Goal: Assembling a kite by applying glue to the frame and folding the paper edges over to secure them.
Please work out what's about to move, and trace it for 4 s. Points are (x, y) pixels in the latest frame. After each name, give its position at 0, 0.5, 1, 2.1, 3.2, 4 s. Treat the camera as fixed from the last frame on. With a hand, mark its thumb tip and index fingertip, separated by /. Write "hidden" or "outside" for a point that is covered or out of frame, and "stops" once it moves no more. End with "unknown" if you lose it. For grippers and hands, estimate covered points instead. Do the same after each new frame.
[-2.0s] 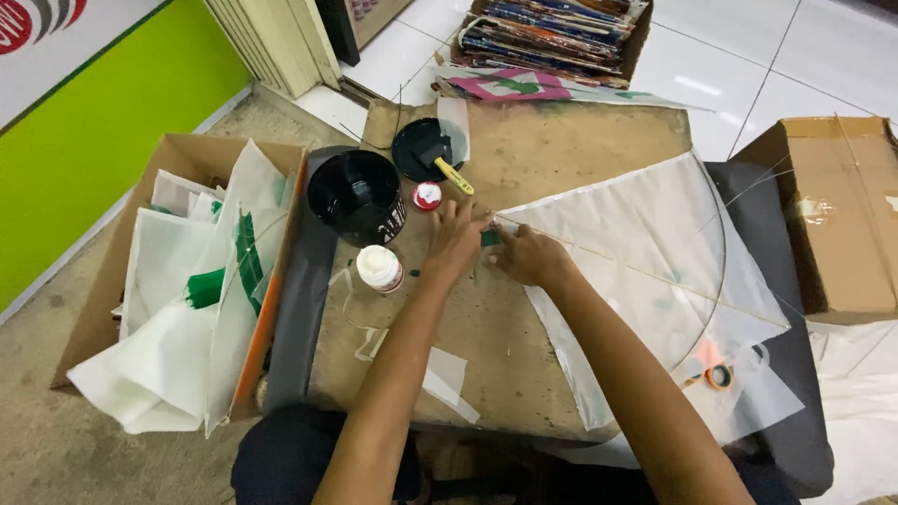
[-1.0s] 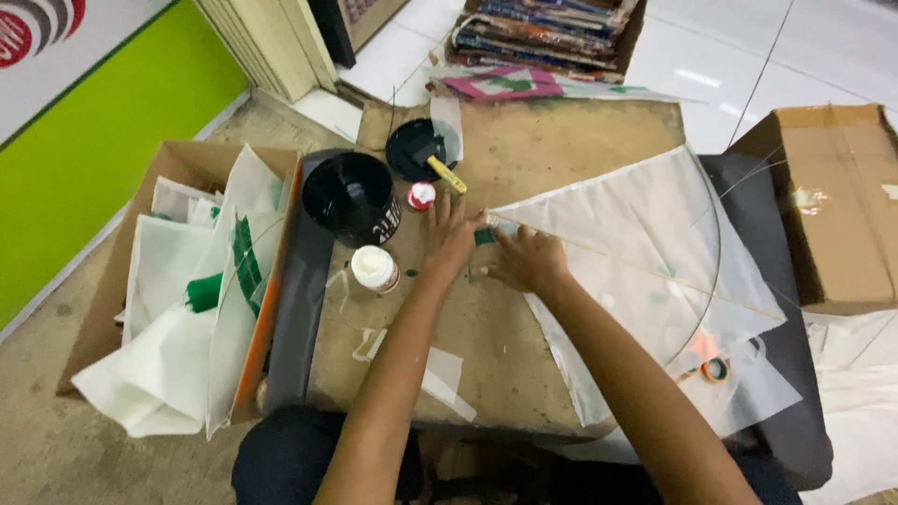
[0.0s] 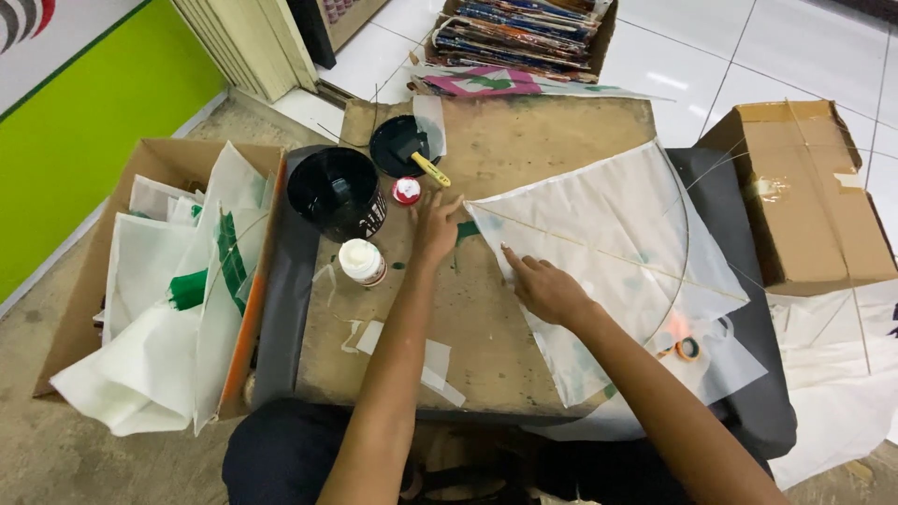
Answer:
left hand: (450, 210)/(464, 190) (476, 260)/(493, 245) (476, 257)/(490, 242) (349, 252)/(357, 225) (366, 290)/(365, 245) (363, 289)/(358, 243)
right hand: (519, 290)/(506, 248) (498, 295)/(498, 260) (496, 302)/(499, 266) (410, 282)/(400, 247) (406, 289)/(395, 264) (390, 284)/(388, 268)

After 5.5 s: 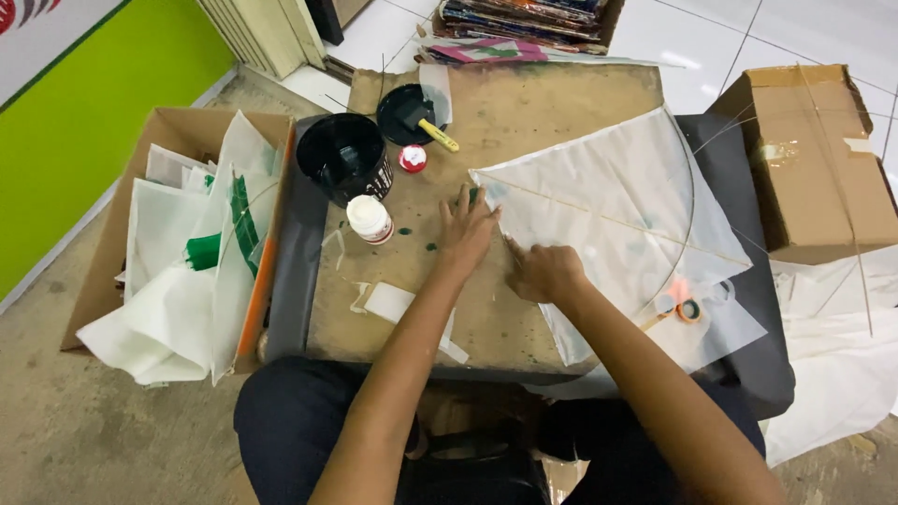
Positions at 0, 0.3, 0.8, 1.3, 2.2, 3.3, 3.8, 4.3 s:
small white glue jar: (369, 219) (369, 219) (369, 219) (369, 219) (370, 223) (390, 223) (379, 220) (373, 227)
left hand: (484, 228)/(499, 212) (486, 227)/(499, 211) (480, 232)/(506, 198) (436, 203)/(448, 179) (372, 249)/(350, 207) (378, 245)/(369, 203) (374, 246)/(345, 201) (379, 233)/(371, 213)
right hand: (514, 278)/(510, 241) (534, 310)/(525, 270) (543, 302)/(535, 254) (512, 282)/(514, 231) (391, 250)/(371, 225) (401, 238)/(404, 222) (386, 221)/(377, 199) (525, 264)/(517, 234)

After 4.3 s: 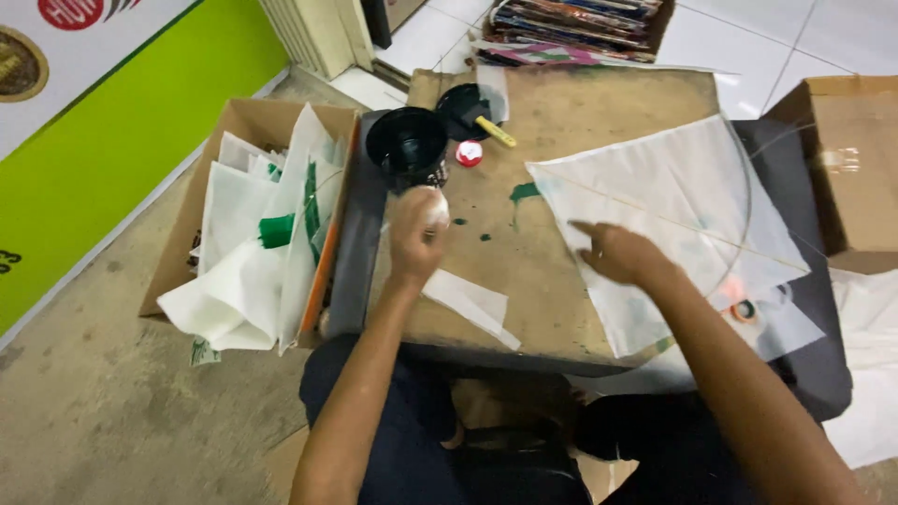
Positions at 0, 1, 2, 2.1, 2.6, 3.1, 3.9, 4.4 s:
white paper kite with bamboo frame: (665, 224) (664, 221) (662, 222) (662, 220) (649, 202) (629, 194) (603, 188) (604, 187)
left hand: (447, 215)/(440, 195) (555, 238)/(565, 227) (540, 235)/(574, 215) (540, 233)/(573, 215) (542, 239)/(559, 227) (528, 242)/(535, 236) (540, 251)/(544, 248) (555, 266)/(558, 256)
right hand: (581, 253)/(572, 224) (583, 321)/(586, 280) (618, 345)/(625, 287) (620, 349)/(624, 291) (679, 339)/(692, 282) (690, 312)/(693, 254) (685, 304)/(673, 267) (694, 302)/(688, 265)

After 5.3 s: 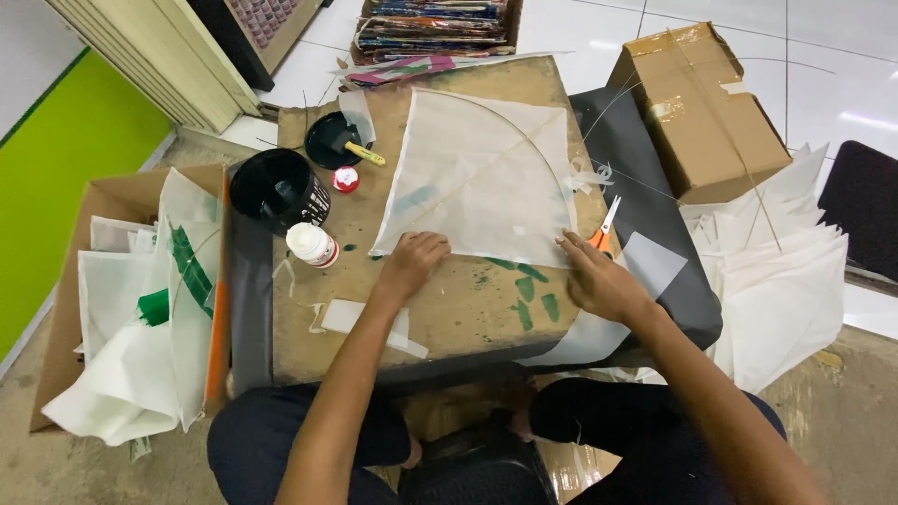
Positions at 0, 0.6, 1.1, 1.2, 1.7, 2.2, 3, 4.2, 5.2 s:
left hand: (446, 255)/(448, 252) (471, 266)/(470, 248) (475, 253)/(475, 247) (473, 251)/(476, 241) (467, 245)/(474, 234) (504, 258)/(504, 254) (511, 258)/(504, 251) (506, 247)/(503, 245) (498, 253)/(496, 248)
right hand: (571, 285)/(558, 239) (570, 273)/(557, 236) (578, 263)/(559, 235) (578, 261)/(559, 233) (576, 260)/(565, 232) (578, 260)/(566, 231) (565, 252)/(555, 227) (580, 246)/(563, 222) (571, 254)/(559, 224)

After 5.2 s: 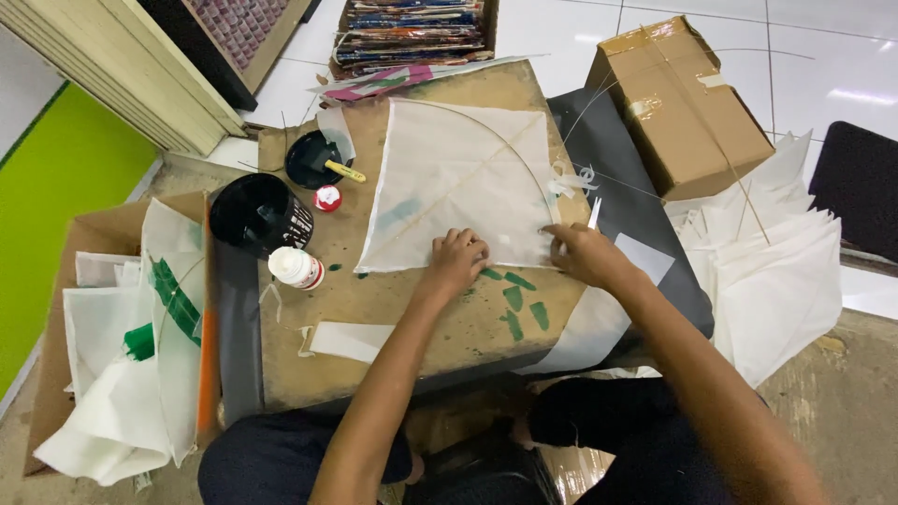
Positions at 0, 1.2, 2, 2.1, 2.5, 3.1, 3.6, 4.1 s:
left hand: (485, 263)/(484, 258) (511, 270)/(505, 267) (447, 267)/(451, 244) (441, 272)/(445, 246) (439, 265)/(448, 248) (448, 267)/(447, 241) (436, 260)/(442, 235) (403, 262)/(410, 240)
right hand: (558, 261)/(544, 230) (543, 267)/(533, 240) (522, 256)/(513, 233) (506, 260)/(497, 238) (478, 266)/(477, 239) (481, 253)/(473, 233) (481, 260)/(476, 228) (478, 261)/(481, 225)

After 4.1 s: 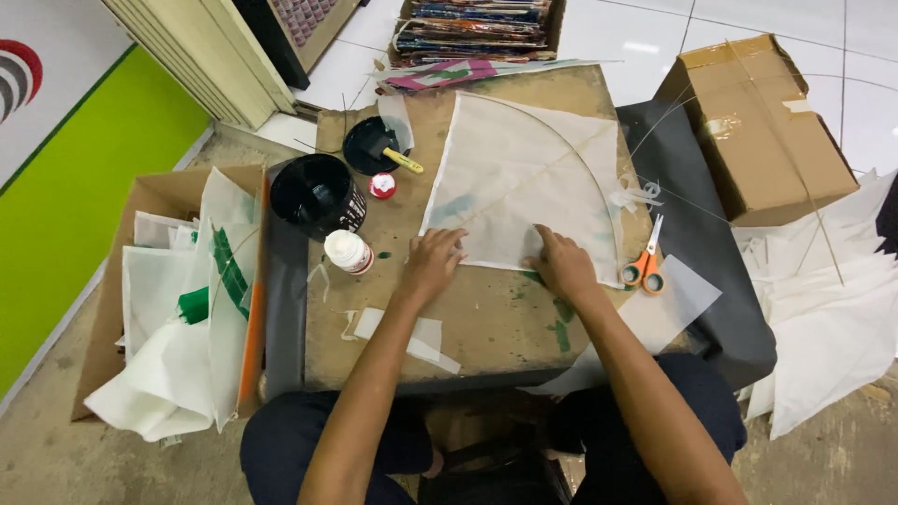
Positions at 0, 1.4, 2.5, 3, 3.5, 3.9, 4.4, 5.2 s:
white paper kite with bamboo frame: (528, 189) (523, 205) stops
left hand: (458, 256)/(467, 235) (447, 282)/(462, 256) (417, 297)/(421, 282) (414, 294)/(415, 288) (413, 290)/(413, 285) (413, 290)/(416, 268) (404, 285)/(408, 270) (413, 287)/(412, 265)
right hand: (530, 263)/(538, 227) (487, 283)/(492, 248) (450, 290)/(442, 255) (440, 279)/(436, 247) (435, 286)/(434, 249) stops

